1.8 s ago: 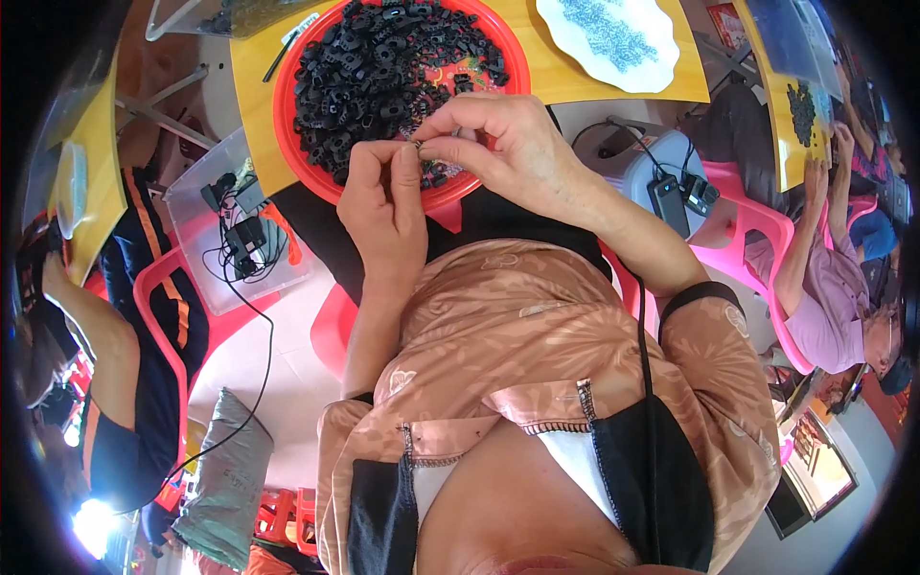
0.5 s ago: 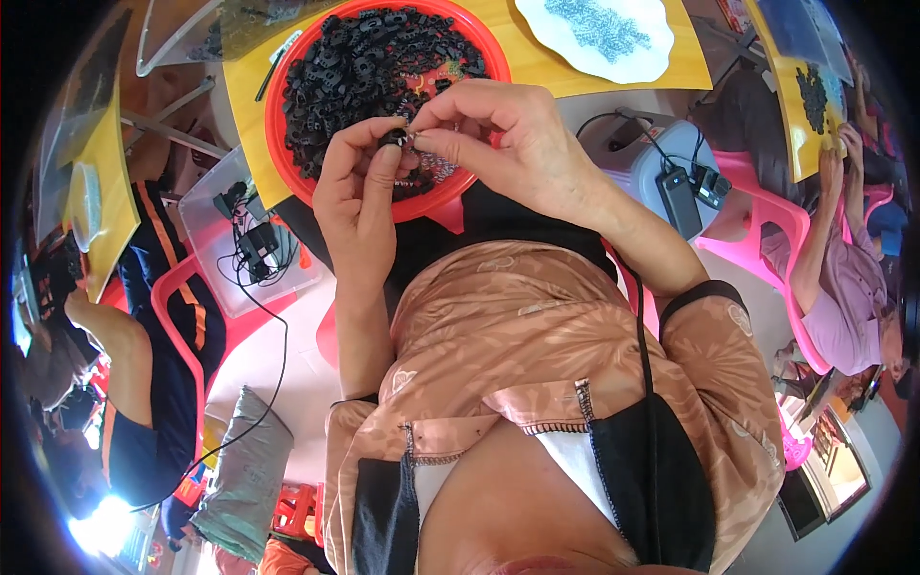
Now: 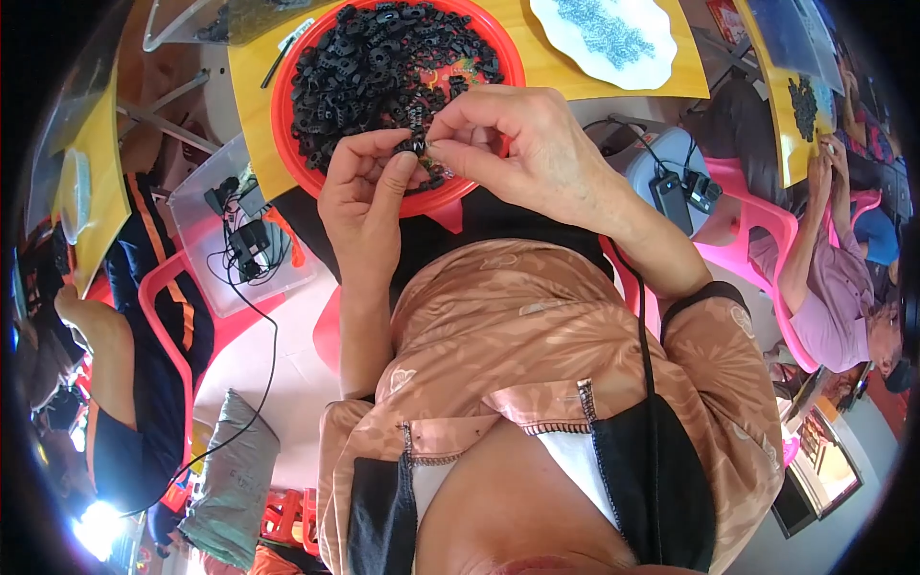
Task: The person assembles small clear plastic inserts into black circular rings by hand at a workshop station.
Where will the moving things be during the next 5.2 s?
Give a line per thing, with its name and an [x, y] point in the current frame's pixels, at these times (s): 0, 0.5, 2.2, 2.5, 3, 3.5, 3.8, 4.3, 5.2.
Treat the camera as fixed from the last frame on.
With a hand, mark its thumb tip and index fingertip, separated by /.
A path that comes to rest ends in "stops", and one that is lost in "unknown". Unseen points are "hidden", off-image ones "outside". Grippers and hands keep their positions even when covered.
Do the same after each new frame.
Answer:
black plastic ring: [411, 147] [416, 153] [399, 147] [403, 153] [397, 149] [414, 158] [409, 157] [416, 155] [443, 281]
left hand: [407, 154]/[399, 135] [412, 162]/[407, 144] [386, 154]/[397, 132] [388, 156]/[396, 135] [397, 159]/[390, 140] [411, 165]/[408, 148] [407, 166]/[403, 150] [410, 163]/[406, 152] [441, 284]/[436, 281]
right hand: [446, 153]/[451, 143] [452, 161]/[459, 150] [407, 152]/[410, 129] [421, 150]/[409, 133] [424, 151]/[423, 147] [446, 165]/[448, 162] [438, 161]/[436, 159] [436, 156]/[435, 154] [469, 277]/[458, 276]

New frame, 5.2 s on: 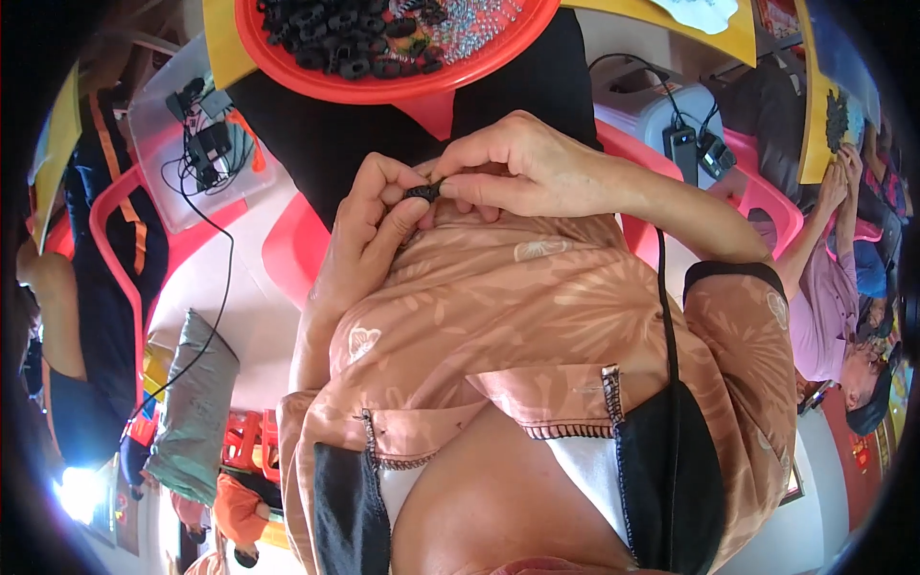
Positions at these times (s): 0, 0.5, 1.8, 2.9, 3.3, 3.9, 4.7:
black plastic ring: hidden hidden hidden [400, 32] [385, 16] [402, 27] [436, 68]
left hand: [419, 195]/[413, 190] [432, 200]/[427, 193] [402, 38]/[389, 13] [396, 46]/[386, 23] [395, 33]/[376, 11] [398, 40]/[397, 14] [430, 75]/[442, 54]

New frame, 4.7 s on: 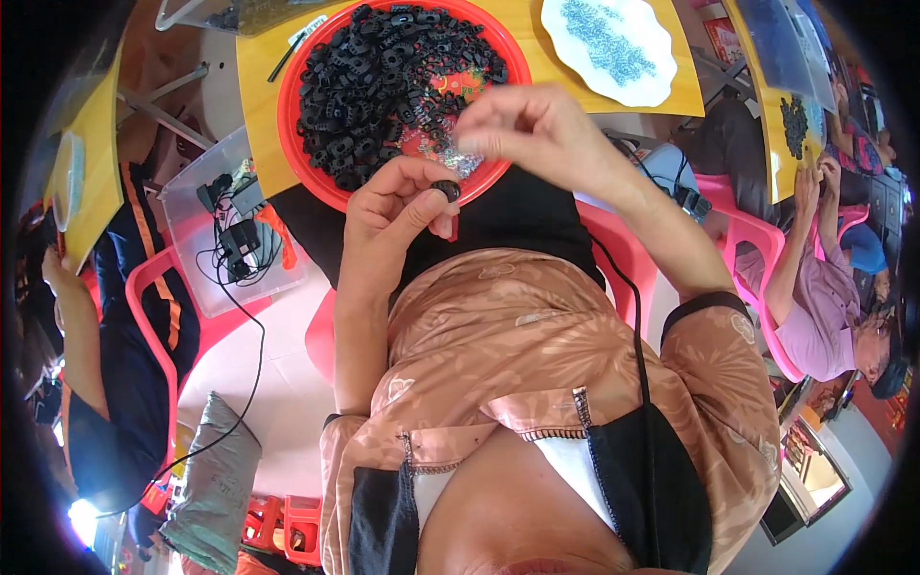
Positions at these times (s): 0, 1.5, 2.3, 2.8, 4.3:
black plastic ring: [446, 190] [427, 156] [433, 258] [444, 277] [448, 278]
left hand: [442, 196]/[449, 178] [411, 154]/[422, 137] [428, 266]/[424, 250] [439, 282]/[436, 271] [446, 280]/[445, 276]
right hand: [465, 149]/[461, 138] [454, 156]/[441, 139] [468, 260]/[465, 243] [470, 282]/[469, 270] [471, 280]/[462, 270]

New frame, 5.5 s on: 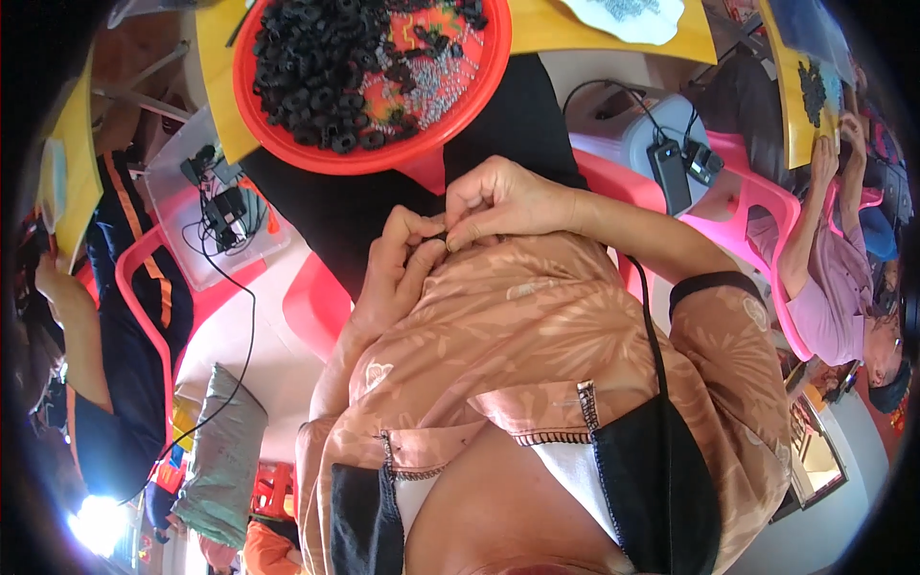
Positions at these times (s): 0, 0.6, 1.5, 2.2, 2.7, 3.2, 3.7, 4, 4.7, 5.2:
black plastic ring: hidden hidden hidden [380, 135] [376, 136] [378, 137] [377, 128] [371, 128] [390, 152] [379, 139]
left hand: [436, 243]/[432, 231] [446, 220]/[439, 201] [384, 151]/[375, 130] [377, 136]/[370, 131] [373, 138]/[368, 133] [375, 139]/[368, 132] [369, 137]/[363, 119] [365, 138]/[358, 121] [381, 154]/[381, 143] [370, 147]/[371, 124]

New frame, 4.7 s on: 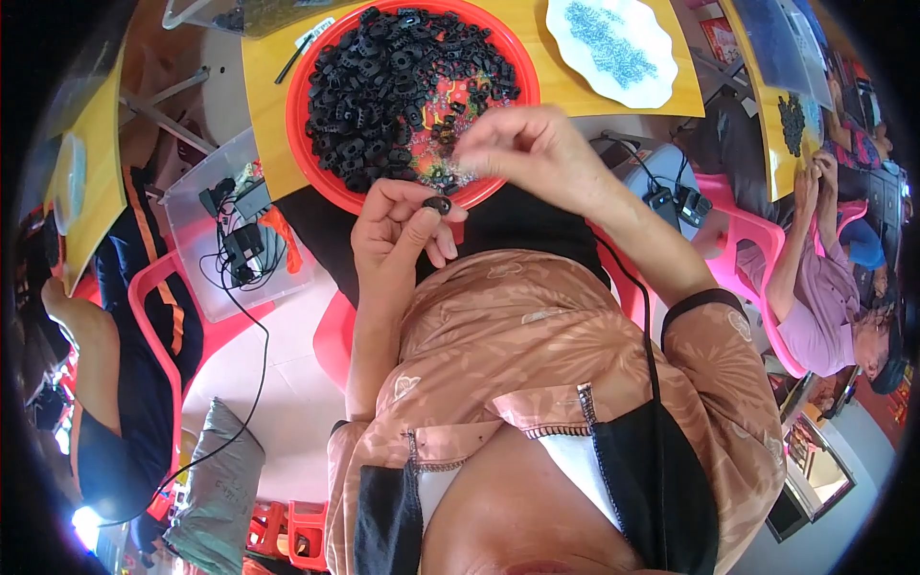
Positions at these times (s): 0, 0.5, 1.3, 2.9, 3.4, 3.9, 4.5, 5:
black plastic ring: [437, 206] [427, 193] [427, 194] [458, 289] [458, 263] hidden hidden hidden
left hand: [430, 207]/[429, 196] [419, 200]/[419, 179] [422, 199]/[417, 187] [450, 292]/[448, 285] [450, 268]/[448, 259] [461, 218]/[457, 219] [444, 232]/[437, 230] [399, 207]/[409, 201]
right hand: [464, 168]/[458, 156] [461, 110]/[466, 101] [456, 194]/[440, 185] [471, 287]/[463, 284] [476, 272]/[476, 272] outside/[550, 3] [410, 192]/[399, 178] [435, 232]/[424, 217]

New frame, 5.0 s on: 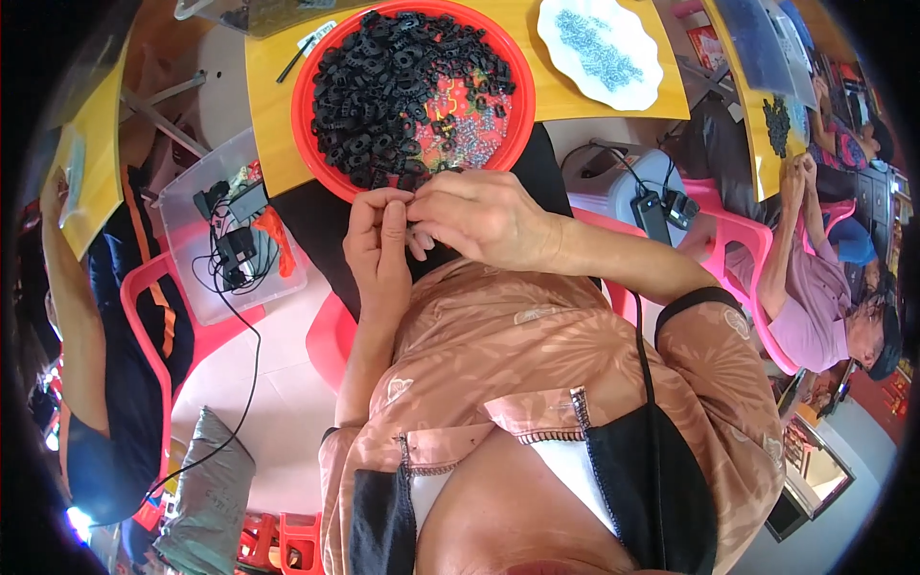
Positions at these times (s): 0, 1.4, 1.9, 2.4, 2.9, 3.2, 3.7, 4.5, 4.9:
black plastic ring: hidden [423, 205] [439, 180] [440, 176] [441, 172] [447, 155] [435, 161] [451, 211] [438, 203]
left hand: [395, 204]/[404, 199] [421, 210]/[419, 194] [443, 195]/[437, 177] [444, 173]/[443, 157] [431, 150]/[442, 154] [442, 155]/[427, 124] [436, 171]/[428, 155] [452, 219]/[446, 208] [437, 209]/[433, 201]
right hand: [429, 228]/[419, 212] [483, 132]/[477, 125] [466, 168]/[454, 167] [461, 159]/[461, 166] [486, 129]/[485, 126] [489, 140]/[481, 136] [477, 156]/[469, 150] [464, 132]/[461, 126] [450, 123]/[440, 111]

